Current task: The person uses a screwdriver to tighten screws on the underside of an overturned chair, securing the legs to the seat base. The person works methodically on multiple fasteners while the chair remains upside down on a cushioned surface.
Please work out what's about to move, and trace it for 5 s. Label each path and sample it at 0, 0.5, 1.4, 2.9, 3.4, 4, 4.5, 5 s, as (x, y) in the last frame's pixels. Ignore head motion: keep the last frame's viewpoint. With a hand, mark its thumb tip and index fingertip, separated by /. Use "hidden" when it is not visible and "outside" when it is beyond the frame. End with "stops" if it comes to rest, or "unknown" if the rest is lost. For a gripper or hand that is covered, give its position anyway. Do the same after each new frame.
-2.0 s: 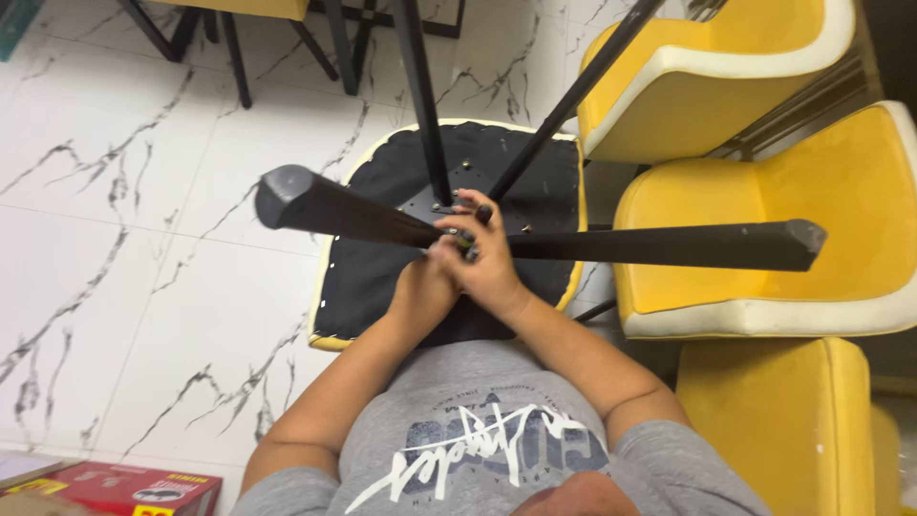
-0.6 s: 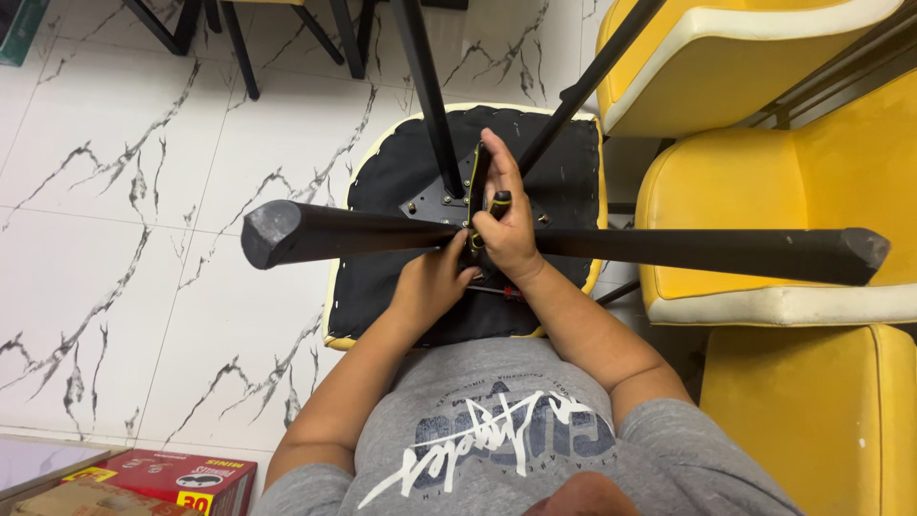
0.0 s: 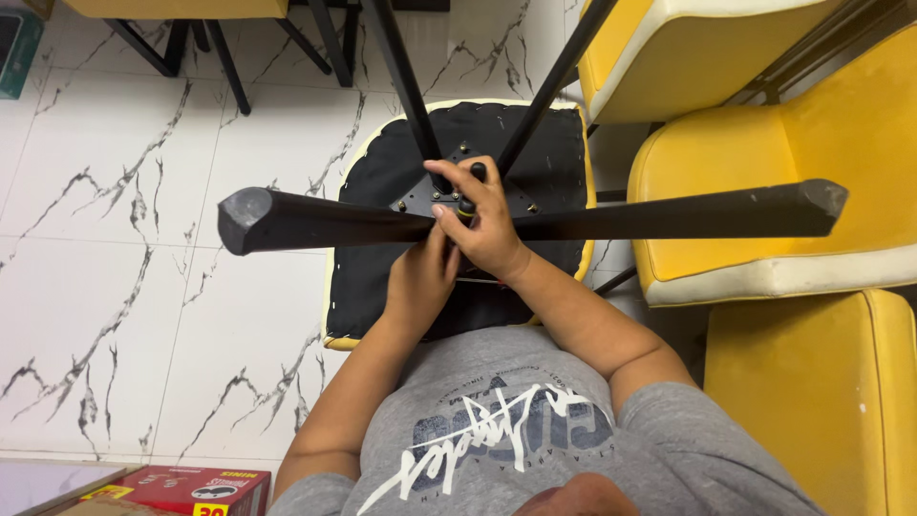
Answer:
pliers with black and yellow handles: (467, 209) (459, 221) (455, 205) (476, 205) (496, 202) (493, 207) (485, 209) (476, 204)
left hand: (458, 246)/(451, 224) (452, 247)/(445, 236) (454, 235)/(447, 232) (440, 229)/(436, 220) (462, 258)/(458, 224) (486, 214)/(487, 189) (479, 212)/(481, 193) (473, 215)/(471, 192)
right hand: (437, 213)/(430, 168) (472, 185)/(437, 161) (432, 231)/(458, 120) (461, 202)/(454, 185) (496, 213)/(489, 134) (499, 212)/(469, 191) (497, 225)/(466, 170) (491, 220)/(468, 156)

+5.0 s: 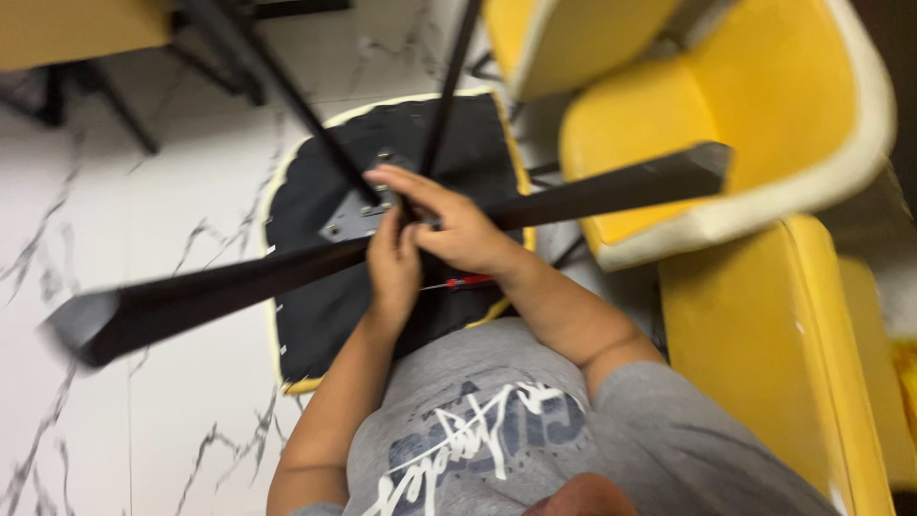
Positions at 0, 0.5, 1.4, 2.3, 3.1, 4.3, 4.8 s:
pliers with black and yellow handles: (405, 215) (424, 200) (422, 202) (416, 209) (405, 218) (334, 313) (350, 325)
red-handled screwdriver: (454, 282) (454, 282) (454, 282) (454, 282) (454, 282) (469, 283) (501, 277)
left hand: (410, 225)/(402, 201) (418, 214)/(418, 201) (420, 214)/(419, 196) (417, 219)/(423, 204) (414, 227)/(412, 203) (327, 308)/(321, 283) (334, 322)/(362, 291)
right hand: (420, 231)/(378, 171) (428, 218)/(394, 159) (429, 227)/(394, 162) (422, 224)/(398, 179) (417, 234)/(376, 207) (486, 296)/(473, 275) (521, 286)/(510, 265)

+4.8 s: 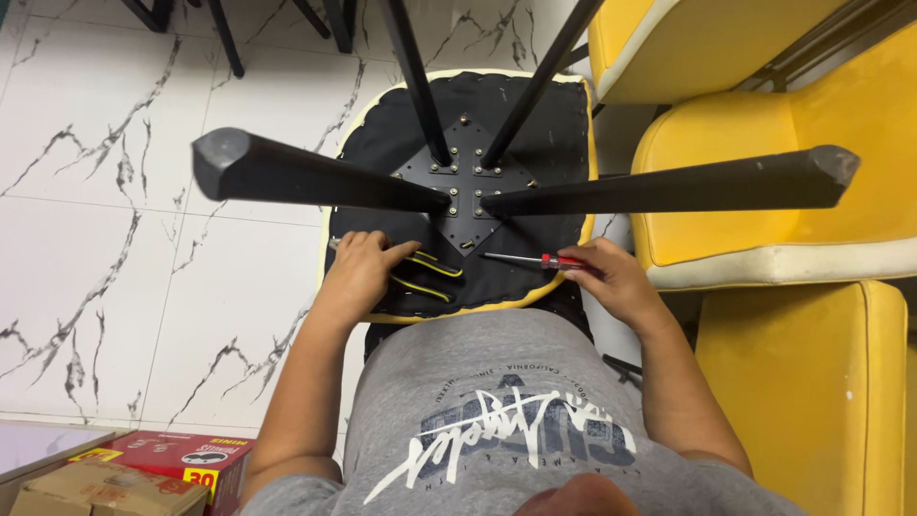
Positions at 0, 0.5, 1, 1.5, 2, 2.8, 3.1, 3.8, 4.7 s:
pliers with black and yellow handles: (401, 269) (386, 250) stops
red-handled screwdriver: (550, 262) (538, 244) (531, 246) (515, 242) (514, 243) (522, 243) (535, 238) (536, 244) (526, 244)
left hand: (383, 264)/(416, 241) (469, 256)/(464, 244) (449, 244)/(448, 232) (457, 245)/(456, 239) (459, 246)/(462, 238) (473, 248)/(475, 238) (464, 240)/(466, 227) (467, 243)/(474, 238) (466, 247)/(472, 238)
right hand: (569, 276)/(563, 253) (552, 256)/(562, 226) (541, 257)/(546, 228) (529, 254)/(533, 223) (525, 255)/(528, 226) (535, 258)/(542, 230) (551, 258)/(563, 232) (546, 261)/(557, 238) (537, 259)/(547, 232)

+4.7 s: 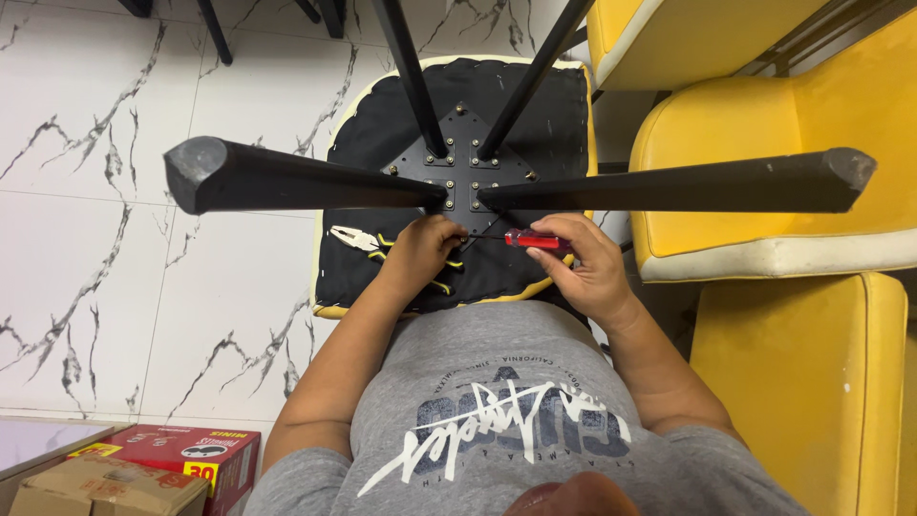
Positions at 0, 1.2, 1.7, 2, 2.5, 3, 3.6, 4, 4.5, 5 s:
red-handled screwdriver: (519, 238) (500, 223) (499, 224) (499, 224) (482, 218) (469, 208) (476, 205) (476, 213) (467, 219) (466, 225)
left hand: (459, 241)/(464, 232) (460, 241)/(463, 232) (460, 241)/(462, 232) (460, 241)/(462, 232) (468, 244)/(471, 217) (471, 223)/(473, 203) (477, 230)/(480, 200) (454, 235)/(459, 219) (456, 243)/(461, 229) (456, 245)/(463, 227)
right hand: (530, 253)/(540, 226) (510, 237)/(507, 201) (506, 237)/(501, 202) (506, 237)/(502, 200) (489, 230)/(474, 198) (472, 220)/(457, 187) (472, 217)/(473, 187) (480, 211)/(475, 188) (466, 229)/(457, 202) (469, 231)/(458, 219)

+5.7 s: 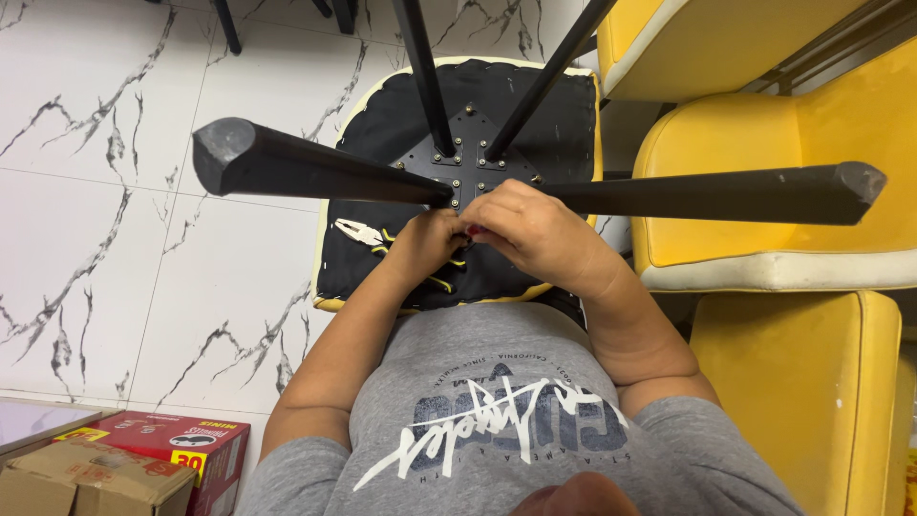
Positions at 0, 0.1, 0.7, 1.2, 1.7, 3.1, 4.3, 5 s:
red-handled screwdriver: (473, 229) (477, 224) (489, 212) (491, 213) (482, 219) stops
left hand: (467, 243)/(472, 231) (464, 244)/(469, 227) (485, 241)/(489, 203) (486, 232)/(496, 198) (479, 232)/(491, 207) stops
right hand: (473, 241)/(466, 222) (473, 236)/(470, 213) (461, 228)/(499, 203) (480, 230)/(477, 197) (483, 230)/(476, 204) (480, 242)/(487, 199) (492, 240)/(478, 202) (488, 230)/(479, 204)

